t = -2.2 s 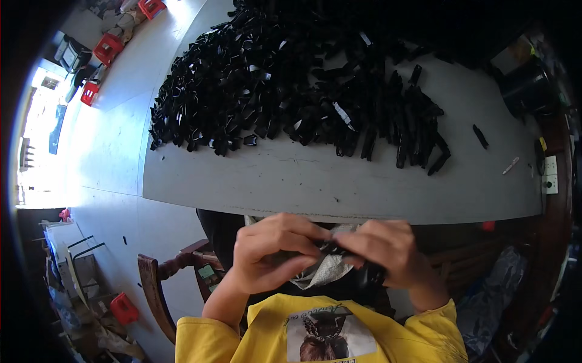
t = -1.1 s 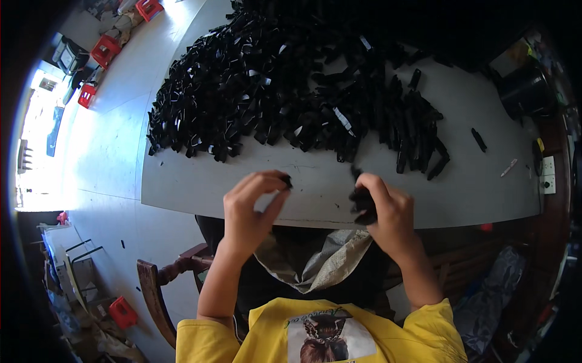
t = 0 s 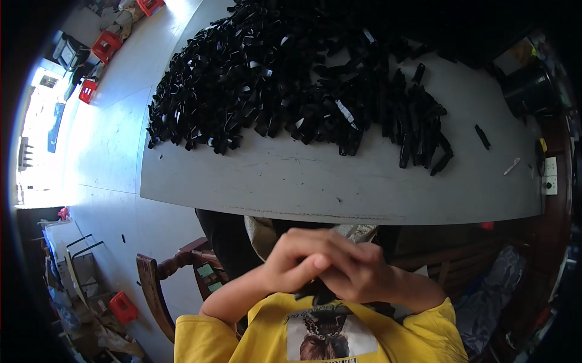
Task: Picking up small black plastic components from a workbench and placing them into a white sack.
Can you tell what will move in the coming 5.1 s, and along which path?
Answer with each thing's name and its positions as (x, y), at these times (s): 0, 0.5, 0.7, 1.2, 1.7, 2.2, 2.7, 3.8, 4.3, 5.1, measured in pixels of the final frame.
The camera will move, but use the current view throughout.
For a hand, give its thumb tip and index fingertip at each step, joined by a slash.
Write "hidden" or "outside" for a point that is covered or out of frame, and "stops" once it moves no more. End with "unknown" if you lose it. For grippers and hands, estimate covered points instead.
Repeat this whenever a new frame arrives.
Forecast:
bunch of black plastic parts: (316, 292) (351, 172) (344, 201) (350, 249) (357, 262) (326, 302) hidden hidden hidden hidden
long black plastic piece: (354, 143) (355, 143) (342, 180) (330, 217) (329, 226) hidden hidden hidden hidden hidden
small black plastic cap: hidden (267, 136) (282, 159) (310, 213) (309, 220) hidden hidden hidden hidden hidden
long black plastic piece: hidden hidden (342, 146) (342, 146) (342, 146) (342, 146) (342, 146) (332, 203) (324, 229) hidden
small black plastic cap: hidden hidden hidden hidden hidden hidden hidden (285, 201) (308, 227) hidden
left hand: (328, 263)/(349, 266) (258, 146)/(261, 139) (275, 171)/(276, 163) (303, 222)/(308, 218) (301, 229)/(304, 229) (293, 238)/(344, 250) (252, 169)/(258, 154) (281, 209)/(289, 193) (306, 240)/(302, 235) (306, 272)/(339, 285)
right hand: (323, 268)/(315, 260) (367, 153)/(356, 142) (359, 180)/(353, 173) (349, 223)/(339, 200) (348, 234)/(341, 211) (322, 273)/(317, 262) (318, 268)/(305, 240) (335, 211)/(332, 192) (331, 235)/(331, 218) (305, 278)/(306, 271)

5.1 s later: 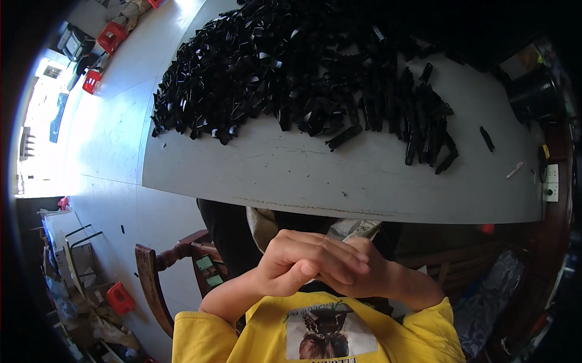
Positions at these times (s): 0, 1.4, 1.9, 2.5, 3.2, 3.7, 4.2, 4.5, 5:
long black plastic piece: hidden hidden (353, 234) (383, 200) (403, 175) (376, 238) (364, 252) (369, 243) (375, 233)
long black plastic piece: (344, 137) (361, 180) (337, 215) hidden hidden hidden hidden hidden hidden
small black plastic cap: hidden (276, 152) (313, 210) hidden hidden hidden hidden hidden hidden
small black plastic cap: hidden (281, 136) (281, 136) (281, 136) (289, 147) (320, 193) (325, 213) hidden hidden
long black plastic piece: (410, 152) (410, 152) (410, 152) (410, 152) (398, 149) (370, 205) (345, 217) hidden hidden
left hand: (312, 264)/(343, 279) (281, 160)/(275, 157) (307, 225)/(309, 218) (334, 226)/(345, 226) (276, 162)/(293, 144) (311, 206)/(312, 197) (316, 223)/(318, 221) (328, 233)/(342, 228) (339, 164)/(344, 151)
right hand: (307, 273)/(309, 266) (363, 189)/(367, 173) (357, 225)/(345, 202) (325, 249)/(319, 242) (411, 151)/(399, 134) (358, 209)/(370, 186) (362, 216)/(357, 201) (335, 236)/(328, 226) (380, 215)/(372, 201)

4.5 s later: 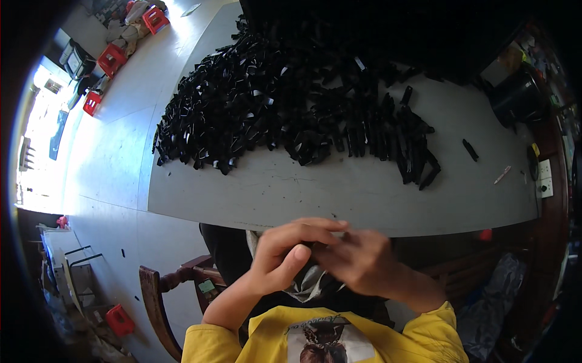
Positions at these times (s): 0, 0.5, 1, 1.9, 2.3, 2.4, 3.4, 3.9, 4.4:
long black plastic piece: (355, 257) (362, 249) (412, 217) (378, 230) (373, 241) (370, 252) (345, 305) (364, 271) (351, 294)
long black plastic piece: hidden (407, 173) (407, 197) (367, 204) (356, 217) (346, 224) (347, 237) (347, 243) (330, 258)
small black plastic cap: hidden hidden (300, 178) (297, 194) (296, 200) (307, 212) hidden hidden hidden
left hand: (317, 247)/(330, 244) (328, 189)/(331, 177) (298, 182)/(301, 174) (293, 194)/(291, 190) (302, 205)/(295, 202) (310, 221)/(305, 214) (322, 261)/(347, 274) (331, 242)/(333, 231) (319, 244)/(329, 246)
right hand: (327, 252)/(320, 244) (369, 233)/(360, 220) (422, 206)/(411, 186) (373, 215)/(372, 199) (363, 226)/(363, 209) (357, 238)/(356, 216) (327, 289)/(315, 270) (348, 259)/(346, 235) (342, 263)/(337, 248)

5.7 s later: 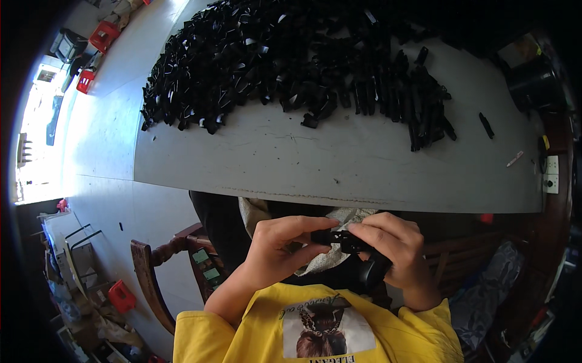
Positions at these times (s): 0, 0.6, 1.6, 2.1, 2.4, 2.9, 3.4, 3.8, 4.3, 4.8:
long black plastic piece: (373, 271) (365, 283) (329, 268) (329, 268) (317, 285) hidden hidden hidden hidden hidden
long black plastic piece: (346, 240) (339, 261) (309, 252) (311, 253) (300, 270) (300, 249) hidden hidden hidden hidden
small black plastic cap: (309, 121) (309, 121) (309, 121) (309, 121) (309, 121) (309, 121) (309, 121) (305, 139) (300, 212) hidden
long black plastic piece: hidden hidden hidden hidden hidden hidden (415, 137) (414, 138) (332, 218) (313, 226)
left hand: (328, 247)/(331, 216) (318, 264)/(335, 236) (218, 276)/(221, 274) (219, 266)/(220, 262) (275, 274)/(274, 265) (286, 265)/(282, 254) (303, 155)/(306, 135) (307, 142)/(299, 139) (300, 219)/(298, 213) (298, 233)/(294, 231)
right hand: (353, 249)/(352, 229) (346, 262)/(339, 243) (316, 258)/(308, 248) (318, 259)/(311, 249) (306, 274)/(299, 265) (315, 254)/(306, 236) (380, 196)/(382, 182) (410, 140)/(415, 135) (360, 213)/(349, 206) (352, 220)/(340, 213)

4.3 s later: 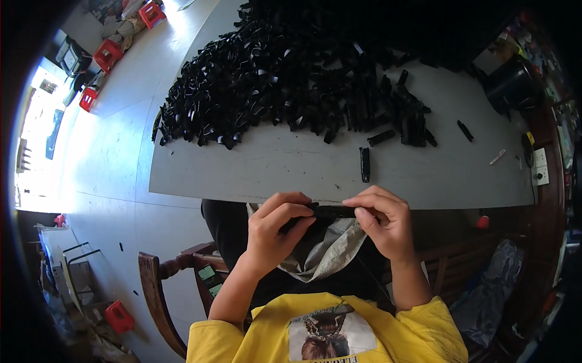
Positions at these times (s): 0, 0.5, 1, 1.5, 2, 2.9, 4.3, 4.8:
long black plastic piece: (336, 211) (321, 218) (321, 230) (321, 240) (321, 248) (372, 196) hidden hidden
left hand: (308, 219)/(307, 212) (306, 231)/(304, 228) (311, 244)/(338, 262) (307, 265)/(331, 279) (225, 288)/(223, 285) (326, 152)/(325, 140) (345, 236)/(361, 253) (358, 212)/(368, 214)
right hand: (359, 209)/(349, 204) (352, 214)/(342, 209) (323, 265)/(313, 244) (308, 281)/(304, 261) (323, 252)/(326, 237) (375, 176)/(367, 160) (332, 256)/(321, 249) (336, 225)/(330, 221)

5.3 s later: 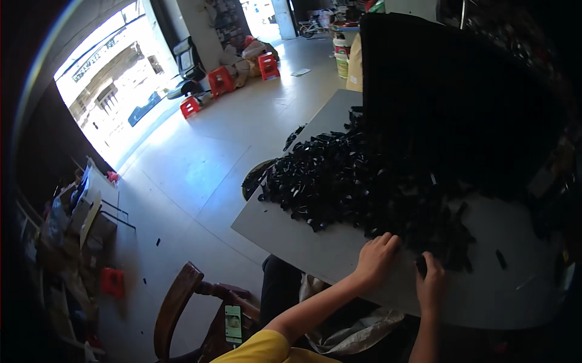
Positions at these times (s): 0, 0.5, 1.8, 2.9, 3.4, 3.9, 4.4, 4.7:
long black plastic piece: (421, 266) (420, 268) (419, 268) (392, 288) (386, 296) hidden hidden hidden
small black plastic cap: hidden hidden hidden (374, 281) (372, 295) hidden hidden hidden
left hand: (399, 252)/(396, 243) (394, 257)/(395, 250) (391, 259)/(395, 251) (368, 291)/(370, 283) (365, 302)/(371, 296) (363, 298)/(385, 319) (347, 277)/(372, 312) (369, 281)/(384, 300)
right hand: (417, 265)/(425, 253) (417, 269)/(424, 261) (418, 271)/(423, 261) (396, 299)/(402, 285) (396, 310)/(398, 294) (346, 340)/(357, 331) (356, 333)/(363, 317) (365, 322)/(370, 309)

